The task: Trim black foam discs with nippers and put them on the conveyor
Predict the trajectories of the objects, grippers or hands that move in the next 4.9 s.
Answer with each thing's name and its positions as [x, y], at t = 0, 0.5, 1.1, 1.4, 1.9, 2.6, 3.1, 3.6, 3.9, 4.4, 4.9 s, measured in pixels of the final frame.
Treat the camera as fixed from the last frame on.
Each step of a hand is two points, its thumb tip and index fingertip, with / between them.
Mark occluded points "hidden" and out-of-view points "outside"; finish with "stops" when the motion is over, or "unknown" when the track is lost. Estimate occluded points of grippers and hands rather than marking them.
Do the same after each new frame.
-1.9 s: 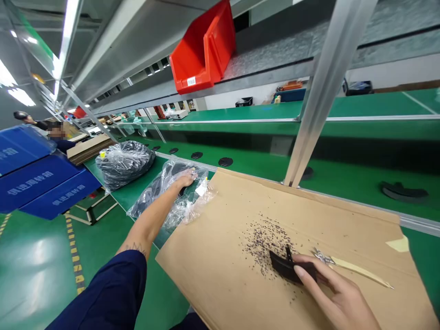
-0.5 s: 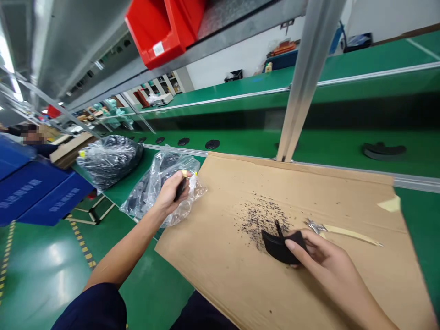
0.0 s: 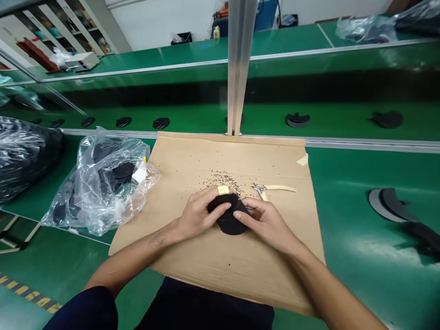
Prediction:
black curved part with peg: [234, 223] [234, 223] [234, 222] [233, 217] [227, 213] [227, 217] [225, 216] [223, 226] [222, 224] [224, 199] [218, 199]
black foam disc: [223, 207] [226, 209] [228, 210] [232, 210] [223, 209] [223, 214] [221, 216] [214, 226] [218, 222] [218, 197] [215, 197]
cream-handled nippers: [265, 191] [265, 191] [265, 191] [265, 191] [265, 191] [265, 191] [265, 191] [265, 191] [265, 191] [265, 191] [250, 196]
left hand: [229, 203]/[232, 193] [232, 207]/[236, 194] [231, 208]/[235, 194] [231, 210]/[234, 194] [230, 214]/[234, 199] [231, 217]/[234, 204] [221, 207]/[230, 210] [228, 215]/[232, 217] [225, 211]/[235, 216] [224, 200]/[229, 190] [223, 201]/[226, 192]
right hand: [232, 212]/[235, 217] [232, 209]/[238, 218] [231, 209]/[240, 220] [233, 206]/[235, 218] [236, 213]/[227, 206] [234, 217]/[222, 206] [234, 215]/[224, 206] [232, 219]/[230, 210] [232, 219]/[234, 217] [259, 200]/[262, 184] [248, 202]/[242, 190]

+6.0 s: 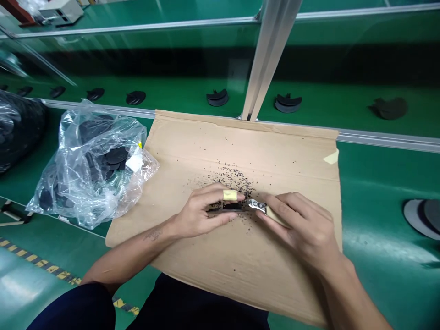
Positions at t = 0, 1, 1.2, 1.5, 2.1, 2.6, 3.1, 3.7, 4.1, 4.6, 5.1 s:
black curved part with peg: [228, 208] [236, 214] [234, 208] [239, 214] [241, 218] [242, 220] [230, 208] [191, 137] [170, 83] [152, 93] [152, 93]
black foam disc: [225, 204] [234, 210] [232, 205] [232, 208] [233, 212] [235, 214] [227, 205] [190, 133] [169, 81] [152, 91] [152, 91]
cream-handled nippers: [265, 209] [249, 234] [260, 226] [276, 211] [261, 214] [262, 216] [265, 204] [281, 187] [284, 189] [286, 189] [290, 195]
black curved part with peg: [217, 98] [217, 98] [217, 98] [217, 98] [217, 98] [217, 98] [217, 98] [217, 98] [217, 98] [204, 72] [258, 213]
left hand: [238, 214]/[247, 199] [234, 208]/[242, 203] [231, 206]/[241, 202] [231, 208]/[242, 201] [234, 212]/[244, 203] [233, 212]/[244, 205] [234, 210]/[244, 198] [183, 128]/[197, 132] [179, 90]/[176, 83] [204, 90]/[199, 88] [248, 206]/[249, 209]
right hand: [261, 208]/[257, 198] [253, 219]/[244, 214] [253, 220]/[249, 209] [266, 210]/[262, 200] [266, 203]/[257, 199] [267, 204]/[258, 203] [266, 200]/[264, 192] [278, 189]/[280, 180] [278, 188]/[280, 181] [278, 189]/[282, 182] [256, 214]/[253, 190]

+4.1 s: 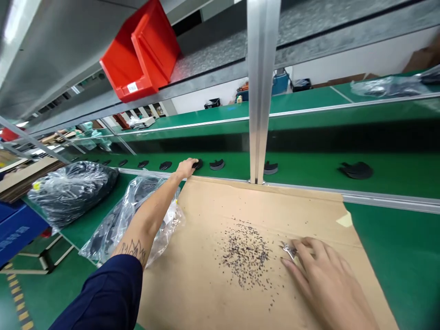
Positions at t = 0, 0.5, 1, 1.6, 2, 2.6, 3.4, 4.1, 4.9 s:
black curved part with peg: [197, 165] [183, 175] stops
black foam disc: [196, 164] [183, 174] stops
black curved part with peg: [217, 165] [216, 165] [263, 272] [263, 265] [259, 274] [261, 289] [260, 288] [260, 291] [247, 281]
black foam disc: hidden hidden hidden [154, 207] [193, 217] [251, 265] [252, 268] [255, 273] [243, 275]
left hand: [201, 163]/[199, 159] [218, 163]/[215, 161] [252, 263]/[254, 267] [149, 207]/[154, 204] [188, 218]/[189, 220] [252, 276]/[258, 249] [248, 274]/[257, 251] [248, 280]/[261, 259] [253, 290]/[256, 260]
right hand: [287, 250]/[290, 243] [286, 252]/[292, 244] [262, 275]/[259, 248] [262, 265]/[260, 252] [256, 272]/[253, 260] [255, 279]/[257, 286] [255, 282]/[253, 285] [254, 278]/[260, 296] [255, 285]/[241, 267]

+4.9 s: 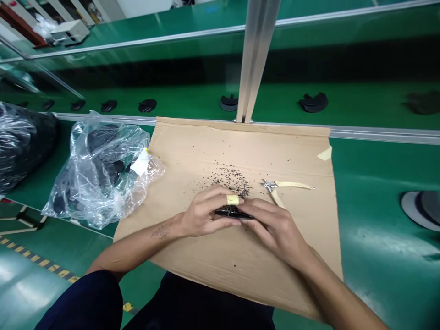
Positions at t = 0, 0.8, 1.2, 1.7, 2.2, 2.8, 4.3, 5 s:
cream-handled nippers: [274, 186] [274, 186] [274, 186] [270, 185] [261, 191] [252, 203] [256, 205] [258, 204]
black curved part with peg: [235, 214] [230, 218] [231, 222] [228, 201] [224, 197] [220, 201] [223, 203] [232, 208]
black foam disc: [231, 210] [226, 215] [226, 219] [220, 200] [219, 194] [216, 199] [219, 199] [225, 202]
left hand: [240, 221]/[246, 197] [236, 218]/[244, 207] [237, 222]/[242, 211] [233, 205]/[238, 194] [234, 204]/[236, 192] [234, 210]/[238, 197] [234, 207]/[236, 197] [230, 206]/[235, 199]
right hand: [242, 216]/[230, 204] [244, 216]/[231, 203] [244, 219]/[228, 205] [258, 206]/[260, 179] [263, 203]/[256, 185] [251, 210]/[247, 191] [248, 206]/[247, 197] [258, 200]/[253, 192]

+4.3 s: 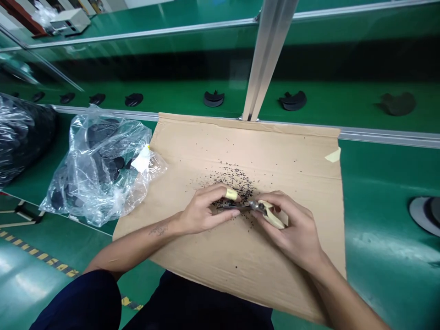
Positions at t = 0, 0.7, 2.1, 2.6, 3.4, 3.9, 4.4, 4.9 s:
cream-handled nippers: [264, 208] [265, 207] [266, 209] [278, 188] [290, 186] [296, 187] [293, 192] [293, 192]
black curved part with peg: [232, 206] [240, 212] [240, 214] [231, 196] [180, 100] [172, 99] [158, 97] [158, 97]
black foam disc: [228, 203] [232, 206] [234, 211] [229, 190] [179, 98] [171, 97] [158, 96] [158, 96]
black curved part with peg: [214, 98] [214, 98] [214, 98] [214, 98] [214, 98] [201, 70] [249, 212] [252, 211]
left hand: [240, 209]/[242, 199] [235, 208]/[241, 201] [241, 217]/[249, 205] [231, 185]/[237, 181] [191, 91]/[189, 87] [204, 83]/[201, 79] [217, 194]/[216, 185] [135, 158]/[137, 154]
right hand: [255, 209]/[254, 200] [265, 203]/[260, 195] [273, 199]/[264, 199] [274, 191]/[277, 182] [284, 187]/[283, 178] [291, 186]/[285, 181] [252, 207]/[250, 196] [253, 200]/[252, 193]

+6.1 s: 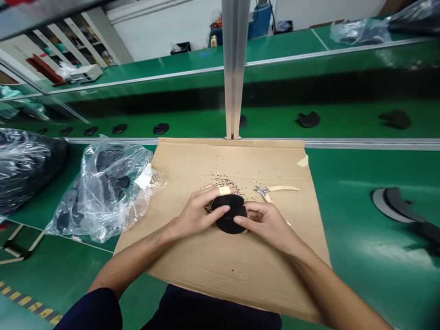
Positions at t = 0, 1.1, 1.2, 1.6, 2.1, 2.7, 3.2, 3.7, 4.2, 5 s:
cream-handled nippers: [267, 192] [267, 192] [267, 192] [267, 192] [267, 192] [267, 192] [267, 192] [267, 192] [267, 192] [250, 193]
black curved part with peg: [234, 223] [233, 219] [233, 219] [233, 220] [233, 227] [232, 224] [230, 212] [228, 218] [228, 219] [225, 205]
black foam disc: [225, 207] [217, 199] [214, 196] [222, 203] [230, 215] [227, 212] [225, 209] [222, 214] [222, 215] [219, 202]
left hand: [228, 204]/[234, 190] [220, 201]/[219, 188] [217, 196]/[214, 185] [221, 204]/[224, 188] [226, 211]/[241, 199] [230, 212]/[238, 196] [232, 214]/[236, 196] [230, 218]/[234, 204] [231, 220]/[232, 209] [227, 206]/[229, 196]

